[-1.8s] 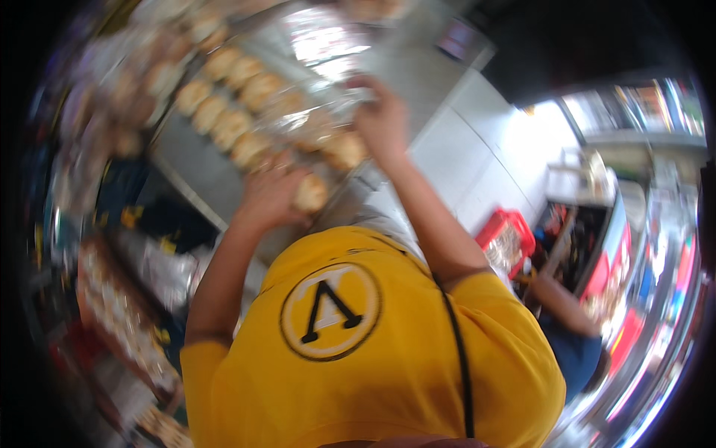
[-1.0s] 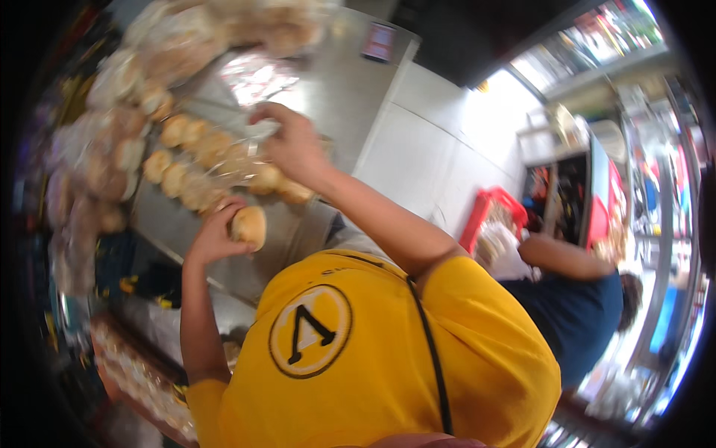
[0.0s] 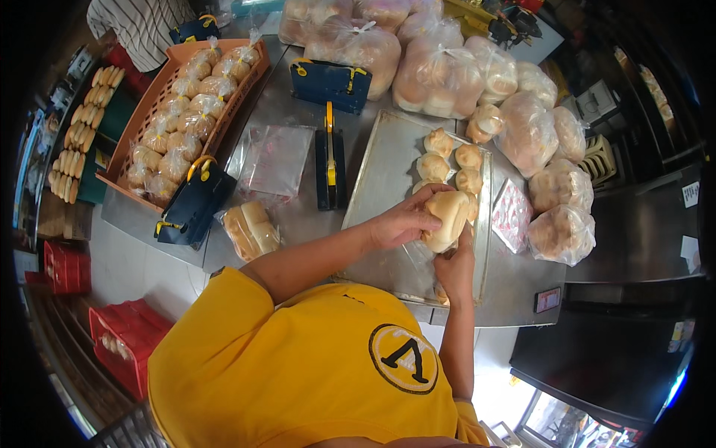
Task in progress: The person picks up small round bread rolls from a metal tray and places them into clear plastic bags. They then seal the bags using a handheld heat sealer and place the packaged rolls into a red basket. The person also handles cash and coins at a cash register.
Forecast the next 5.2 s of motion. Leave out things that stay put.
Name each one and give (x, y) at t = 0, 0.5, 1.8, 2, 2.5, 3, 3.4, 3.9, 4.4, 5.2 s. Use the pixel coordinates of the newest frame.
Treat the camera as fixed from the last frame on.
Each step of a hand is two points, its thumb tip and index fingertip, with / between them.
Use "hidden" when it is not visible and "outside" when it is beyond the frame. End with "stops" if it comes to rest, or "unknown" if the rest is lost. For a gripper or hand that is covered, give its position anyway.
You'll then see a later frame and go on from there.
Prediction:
clear plastic bag: (425, 258) (410, 263) (418, 250) (421, 253) (410, 256) (406, 259) (407, 260) (403, 265) (410, 259) (441, 233)
pair of round bread rolls: (445, 220) (411, 238) hidden hidden (393, 259) (395, 264) (406, 261) (400, 267) (405, 261) (422, 258)
pair of round bread rolls: (429, 204) (429, 204) (429, 204) (429, 204) (429, 204) (425, 209) (423, 205) (423, 212) (414, 211) (409, 204)
left hand: (438, 225)/(454, 191) (408, 257)/(424, 218) (393, 268)/(400, 260) (397, 270)/(401, 263) (442, 215)/(438, 194) (439, 202)/(441, 187) (438, 199)/(441, 186) (444, 205)/(439, 191) (421, 201)/(421, 185) (410, 224)/(412, 191)
right hand: (441, 252)/(460, 215) (412, 256)/(435, 223) (396, 266)/(392, 225) (410, 271)/(408, 229) (402, 286)/(398, 248) (407, 284)/(406, 248) (431, 284)/(433, 249) (425, 279)/(428, 249) (431, 267)/(438, 237) (422, 243)/(444, 204)

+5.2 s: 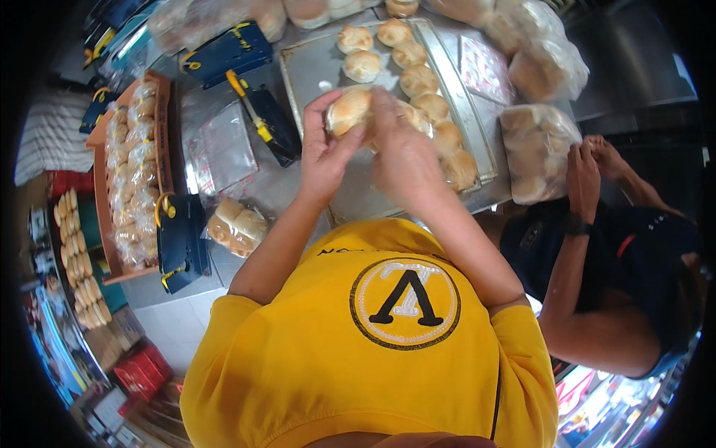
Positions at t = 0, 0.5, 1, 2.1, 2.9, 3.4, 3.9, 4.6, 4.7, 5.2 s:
clear plastic bag: (401, 121) (401, 143) hidden (405, 171) (421, 184) (373, 187) (402, 158) (300, 149) (314, 148) (277, 132)
pair of round bread rolls: (401, 158) (410, 149) hidden hidden hidden hidden (378, 186) (279, 168) (292, 158) hidden
pair of round bread rolls: (350, 111) hidden hidden hidden hidden hidden (428, 145) (324, 140) (344, 135) hidden
left hand: (360, 130)/(344, 96) (347, 163)/(354, 136) (375, 160)/(392, 143) (370, 113)/(375, 110) (379, 141)/(380, 133) (403, 150)/(405, 147) (360, 179)/(407, 176) (255, 147)/(282, 131) (264, 182)/(267, 136) (272, 200)/(215, 131)
right hand: (388, 143)/(384, 89) (357, 171)/(348, 117) (408, 168)/(396, 104) (408, 158)/(417, 157) (387, 143)/(402, 137) (357, 157)/(373, 122) (446, 110)/(430, 99) (349, 100)/(345, 108) (365, 90)/(353, 96) (289, 64)/(288, 75)

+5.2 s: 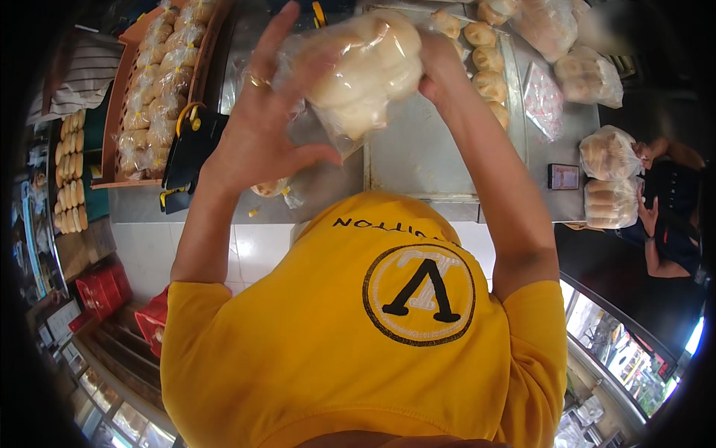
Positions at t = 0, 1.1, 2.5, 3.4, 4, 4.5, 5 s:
clear plastic bag: (356, 76) (309, 85) (323, 151) (346, 144) (273, 244) (235, 273) (171, 367)
small bagged pack of rolls: (272, 183) (272, 183) (272, 183) (235, 189) (281, 292) (178, 383) hidden
left hand: (344, 139)/(336, 38) (309, 92)/(295, 46) (334, 190)/(304, 128) (212, 191)/(227, 178) (258, 303)/(264, 294) (192, 351)/(192, 353) (363, 348)/(371, 350)
right hand: (399, 18)/(389, 28) (357, 69)/(353, 69) (325, 142)/(324, 132) (369, 114)/(360, 105) (251, 219)/(256, 217) (221, 269)/(225, 258) (161, 364)/(162, 360)

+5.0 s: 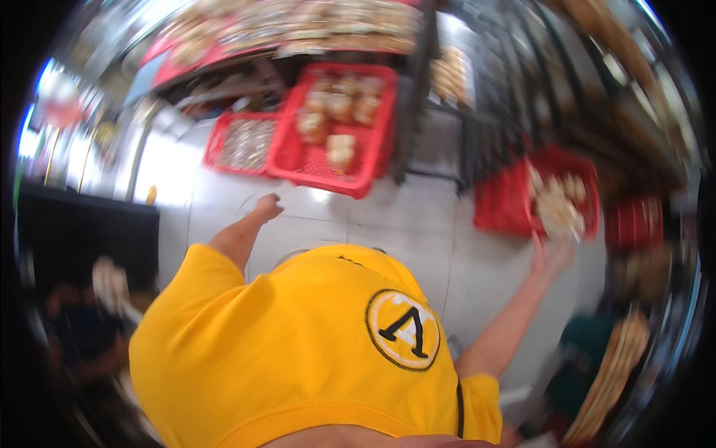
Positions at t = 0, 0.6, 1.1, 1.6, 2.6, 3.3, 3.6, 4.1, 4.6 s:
left hand: (284, 214)/(279, 203) (257, 283)/(249, 277) (224, 254)/(222, 252) (183, 252)/(183, 254) (134, 43)/(133, 34) outside outside outside outside
right hand: (568, 233)/(567, 226) (338, 210)/(341, 206) (276, 172)/(281, 171) (168, 99)/(163, 89) (163, 97)/(171, 81) (167, 81)/(180, 69) (170, 78)/(182, 65) unknown

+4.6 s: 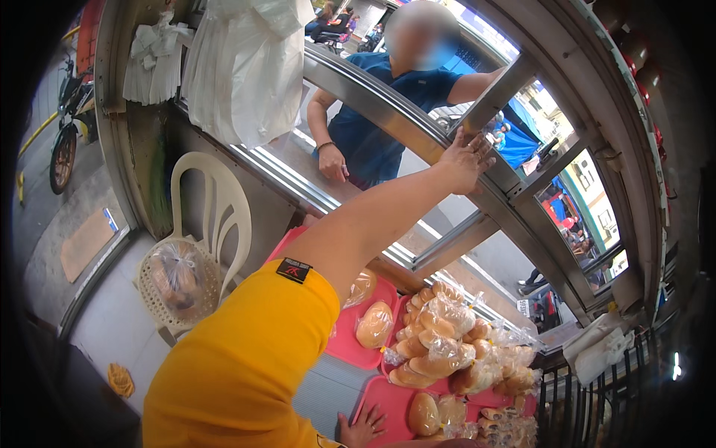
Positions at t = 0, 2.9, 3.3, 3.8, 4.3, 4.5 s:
jar of brown spread with red lid: hidden hidden (465, 60) (383, 61) (390, 70) (387, 80)
right hand: (341, 415)/(365, 405) (331, 414)/(354, 402) (330, 421)/(351, 410) (329, 426)/(345, 414) unknown

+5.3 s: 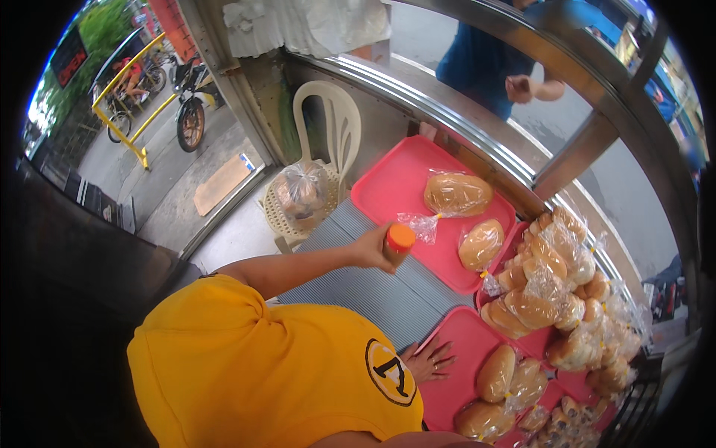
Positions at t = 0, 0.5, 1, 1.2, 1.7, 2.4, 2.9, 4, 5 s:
jar of brown spread with red lid: (397, 244) (396, 261) (411, 278) (412, 279) (403, 282) (405, 208) (421, 30) hidden hidden
purple banknote: outside outside outside outside outside outside (391, 5) (340, 278) (314, 431)
left hand: (394, 269)/(405, 230) (378, 232)/(386, 218) (257, 66)/(257, 70) (257, 50)/(255, 50) (267, 33)/(264, 34) (294, 28)/(293, 28) (379, 10)/(390, 15) (338, 273)/(337, 267) (323, 403)/(328, 403)
right hand: (418, 342)/(442, 337) (396, 286)/(432, 266) (386, 276)/(410, 278) (383, 274)/(407, 276) (379, 278)/(403, 275) (383, 204)/(413, 202) (400, 29)/(432, 29) (364, 183)/(371, 175) (315, 423)/(337, 428)

